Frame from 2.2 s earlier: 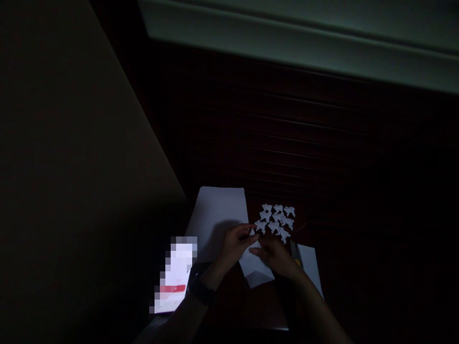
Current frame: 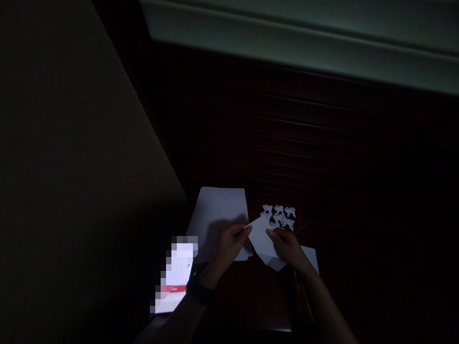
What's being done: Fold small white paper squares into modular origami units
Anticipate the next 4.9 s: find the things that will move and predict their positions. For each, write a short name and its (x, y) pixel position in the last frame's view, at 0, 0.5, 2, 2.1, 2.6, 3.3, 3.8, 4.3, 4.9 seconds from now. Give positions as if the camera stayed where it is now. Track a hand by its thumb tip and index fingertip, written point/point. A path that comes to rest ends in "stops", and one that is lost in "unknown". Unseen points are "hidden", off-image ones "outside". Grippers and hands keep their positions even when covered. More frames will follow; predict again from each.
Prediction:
creased white paper square: (264, 242) (261, 241) (261, 244) (261, 244) (259, 246) (257, 246) (256, 248) (254, 252) (253, 252)
left hand: (250, 227)/(253, 233) (254, 231)/(257, 232) (255, 235)/(256, 228) (254, 235)/(256, 228) (255, 233)/(258, 232) (255, 232)/(255, 231) (255, 233)/(254, 233) (258, 239)/(255, 239) (256, 238)/(254, 239)
right hand: (270, 232)/(276, 244) (269, 231)/(273, 245) (269, 232)/(273, 245) (270, 231)/(274, 244) (268, 233)/(274, 246) (267, 236)/(271, 248) (266, 238)/(269, 249) stops

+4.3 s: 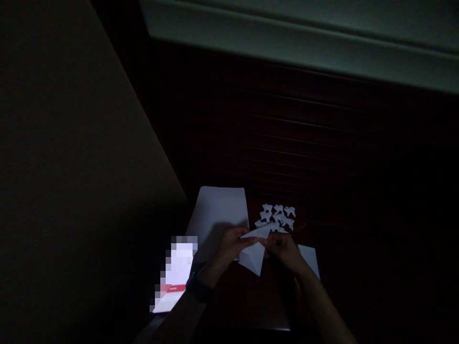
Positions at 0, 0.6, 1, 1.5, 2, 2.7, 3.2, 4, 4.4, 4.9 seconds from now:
left hand: (257, 238)/(255, 238) (256, 238)/(254, 239) (255, 236)/(255, 240) (256, 237)/(255, 242) (256, 234)/(257, 240) (260, 241)/(257, 247) (258, 239)/(256, 245) (258, 243)/(257, 248) (258, 242)/(256, 245) (257, 242)/(255, 244)
right hand: (264, 240)/(266, 250) (264, 237)/(265, 247) (266, 233)/(265, 247) (265, 234)/(265, 245) (266, 233)/(265, 244) (267, 232)/(267, 237) (267, 233)/(266, 237) (264, 242)/(265, 250) stops

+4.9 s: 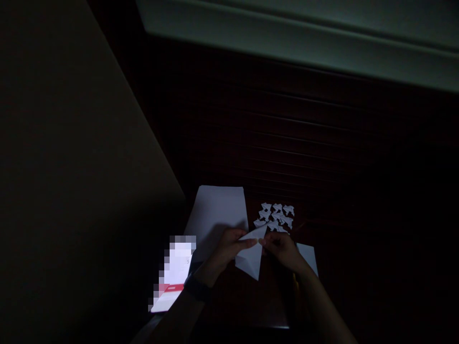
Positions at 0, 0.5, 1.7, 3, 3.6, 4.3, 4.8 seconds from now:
right hand: (262, 240)/(263, 250) (264, 235)/(268, 244) (264, 232)/(264, 240) (267, 232)/(265, 233) (265, 231)/(264, 234) (264, 232)/(266, 242) (268, 231)/(266, 234)

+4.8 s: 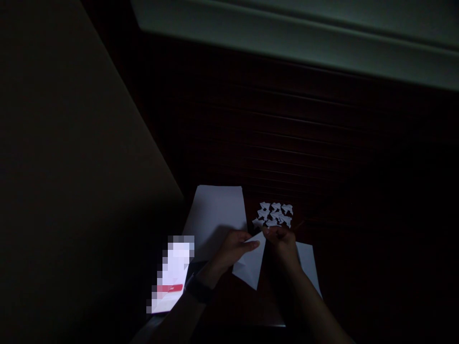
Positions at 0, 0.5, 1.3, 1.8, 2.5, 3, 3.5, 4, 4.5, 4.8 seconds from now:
creased white paper square: (250, 260) (251, 261) (252, 265) (252, 261) (254, 268) (261, 262) (267, 251) (244, 266) (240, 269) (239, 266)
left hand: (259, 243)/(256, 247) (260, 246)/(258, 249) (260, 240)/(254, 250) (259, 240)/(256, 249) (261, 243)/(258, 250) (260, 242)/(256, 251) (248, 232)/(249, 240) (255, 248)/(254, 253) (252, 253)/(251, 256) (250, 249)/(249, 252)
right hand: (267, 230)/(265, 233) (267, 230)/(266, 234) (265, 232)/(266, 239) (266, 230)/(267, 238) (263, 233)/(266, 239) (274, 229)/(277, 235) (284, 225)/(284, 229) (263, 246)/(261, 244) (269, 255)/(267, 260) (282, 244)/(278, 249)

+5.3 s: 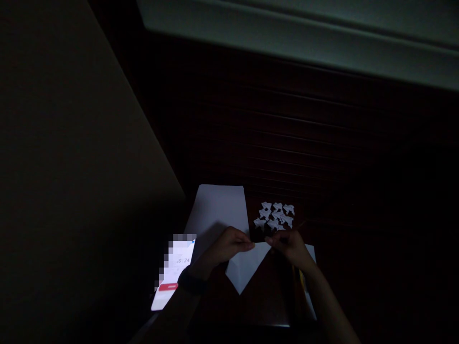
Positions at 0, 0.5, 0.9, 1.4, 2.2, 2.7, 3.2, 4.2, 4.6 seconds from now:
creased white paper square: (245, 264) (255, 259) (261, 252) (260, 244) (258, 240) (260, 242) (255, 251) (258, 240) (251, 248)
left hand: (254, 247)/(253, 251) (253, 244)/(260, 244) (254, 250)/(260, 230) (255, 231)/(257, 232) (252, 226)/(253, 229) (253, 228)/(254, 231) (256, 230)/(256, 233) (254, 230)/(255, 230) (254, 235)/(258, 230)
right hand: (269, 239)/(272, 248) (270, 231)/(275, 240) (276, 227)/(282, 238) (270, 231)/(266, 227) (267, 235)/(272, 241) (267, 233)/(268, 227) (264, 236)/(262, 235) (269, 233)/(268, 233) (262, 240)/(257, 234)

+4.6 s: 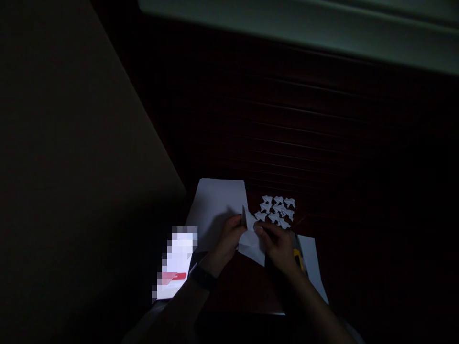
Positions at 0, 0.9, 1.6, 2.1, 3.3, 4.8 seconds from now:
right hand: (262, 231)/(257, 225) (264, 231)/(263, 231) (263, 231)/(263, 232) (264, 226)/(264, 233) (264, 226)/(265, 223) (263, 228)/(261, 220)

